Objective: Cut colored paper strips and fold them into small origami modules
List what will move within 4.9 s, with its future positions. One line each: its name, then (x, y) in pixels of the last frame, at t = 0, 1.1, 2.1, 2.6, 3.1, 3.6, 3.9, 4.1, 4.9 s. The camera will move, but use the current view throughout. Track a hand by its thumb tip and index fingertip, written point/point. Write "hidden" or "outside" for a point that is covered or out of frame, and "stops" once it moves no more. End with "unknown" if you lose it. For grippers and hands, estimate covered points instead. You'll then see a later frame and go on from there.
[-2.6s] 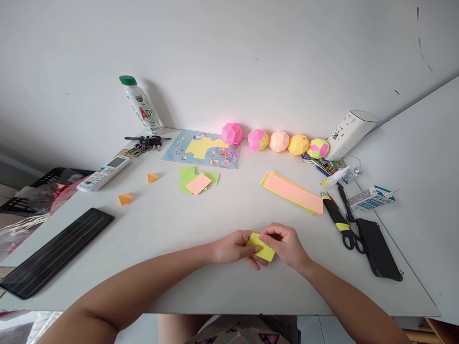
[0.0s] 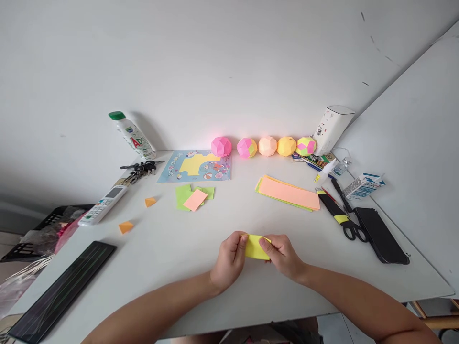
folded yellow paper: (257, 247) (260, 240) (252, 231) (257, 236) (258, 238) (256, 244) (255, 243) (254, 242) (257, 239)
left hand: (246, 236)/(248, 245) (262, 248)/(264, 252) (255, 241)/(257, 247) (259, 245)/(262, 249) (258, 248)/(261, 249) (242, 242)/(253, 234) (240, 240)/(251, 230) (239, 240)/(250, 230) (247, 240)/(254, 240)
right hand: (261, 239)/(269, 257) (266, 233)/(267, 251) (268, 237)/(271, 238) (267, 230)/(264, 241) (269, 234)/(259, 237) (270, 243)/(264, 242) (270, 249)/(264, 244) (270, 247)/(264, 245) (267, 233)/(261, 234)

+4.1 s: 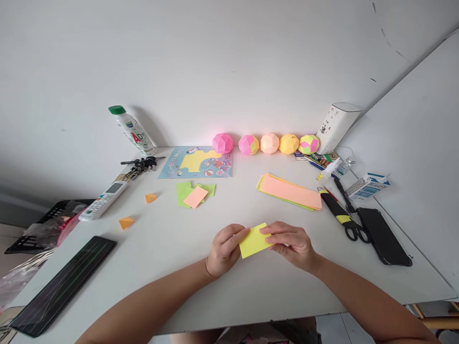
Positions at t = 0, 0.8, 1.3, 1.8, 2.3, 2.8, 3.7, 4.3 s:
folded yellow paper: (255, 241) (257, 238) (257, 238) (259, 239) (255, 234) (255, 233) (256, 235) (262, 231)
left hand: (240, 239)/(251, 229) (248, 239)/(255, 239) (247, 232)/(254, 237) (262, 252)/(256, 263) (258, 246)/(254, 259) (259, 246)/(249, 263) (261, 246)/(259, 254) (251, 232)/(250, 237)
right hand: (272, 246)/(265, 245) (268, 233)/(262, 233) (268, 231)/(261, 234) (268, 229)/(266, 237) (261, 247)/(261, 246) (269, 245)/(271, 246) (260, 244)/(266, 252) (265, 242)/(271, 246)

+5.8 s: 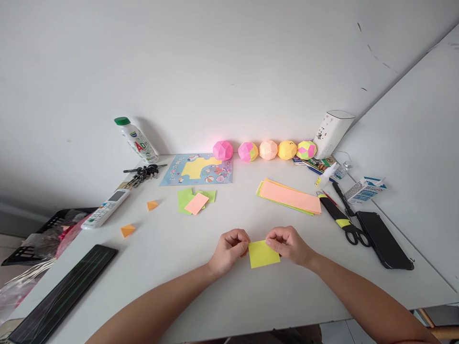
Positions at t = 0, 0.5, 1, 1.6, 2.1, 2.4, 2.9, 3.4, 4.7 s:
folded yellow paper: (264, 253) (229, 204) (197, 200) stops
peach paper strip: (290, 197) (290, 197) (290, 197) (294, 198) (247, 267) (253, 245) (262, 239) (260, 246) (254, 244)
left hand: (248, 242)/(243, 247) (231, 212)/(230, 220) (215, 207)/(212, 203) (257, 245)/(262, 249) (251, 230)/(263, 235) (251, 228)/(253, 226) (253, 232)/(255, 224) (256, 236)/(257, 234) (251, 232)/(251, 237)
right hand: (267, 240)/(271, 248) (278, 217)/(275, 215) (293, 204)/(287, 204) (292, 203)/(289, 208) (265, 253)/(259, 256) (261, 261)/(254, 264) (269, 233)/(277, 242) (265, 235)/(268, 230) (265, 236)/(265, 241)

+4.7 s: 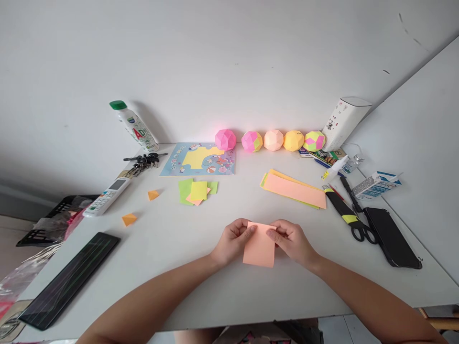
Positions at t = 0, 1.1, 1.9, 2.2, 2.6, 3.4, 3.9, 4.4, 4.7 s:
peach paper strip: (260, 245) (259, 245) (259, 246) (259, 245) (259, 245) (260, 247) (259, 246) (258, 245) (262, 268)
left hand: (254, 226)/(254, 231) (252, 226)/(254, 231) (252, 226)/(254, 232) (252, 226)/(254, 231) (252, 226)/(254, 231) (251, 224)/(253, 232) (251, 223)/(251, 235) (252, 225)/(253, 234) (263, 241)/(262, 253)
right hand: (269, 231)/(268, 235) (270, 230)/(269, 235) (271, 230)/(270, 236) (271, 230)/(270, 235) (271, 231)/(270, 236) (271, 231)/(271, 237) (271, 231)/(272, 239) (270, 230)/(269, 236) (266, 239)/(263, 244)

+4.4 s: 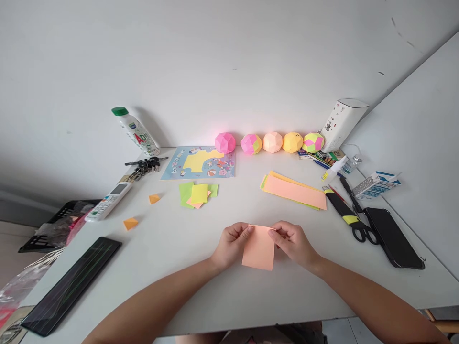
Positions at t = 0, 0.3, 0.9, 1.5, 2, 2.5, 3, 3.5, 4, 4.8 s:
peach paper strip: (259, 247) (263, 271) (263, 267) (263, 267) (278, 236) (271, 241) (276, 234) (280, 227) (275, 231) (268, 239)
left hand: (253, 227)/(254, 236) (263, 243)/(263, 255) (264, 244)/(260, 257) (266, 245)/(263, 257) (259, 233)/(258, 243) (264, 240)/(265, 250) (264, 240)/(264, 246) (267, 244)/(263, 250) (267, 244)/(259, 258) (258, 243)/(242, 251)
right hand: (271, 232)/(270, 237) (266, 241)/(264, 246) (269, 237)/(272, 246) (270, 236)/(272, 246) (290, 211)/(290, 219) (288, 218)/(286, 225) (293, 212)/(292, 218) (298, 208)/(296, 215) (295, 212)/(293, 219) (287, 214)/(286, 212)

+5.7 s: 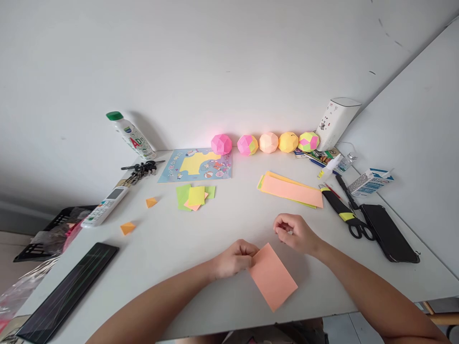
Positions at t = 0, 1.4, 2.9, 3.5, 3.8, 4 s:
peach paper strip: (273, 276) (255, 248) (261, 249) (261, 251) (261, 251) (262, 246)
left hand: (252, 266)/(242, 262) (252, 230)/(262, 224) (254, 258)/(267, 228) (254, 258)/(270, 231) (256, 258)/(269, 231) (258, 241)/(264, 236)
right hand: (276, 235)/(276, 237) (268, 262)/(265, 264) (267, 237)/(265, 240) (268, 238)/(266, 244) stops

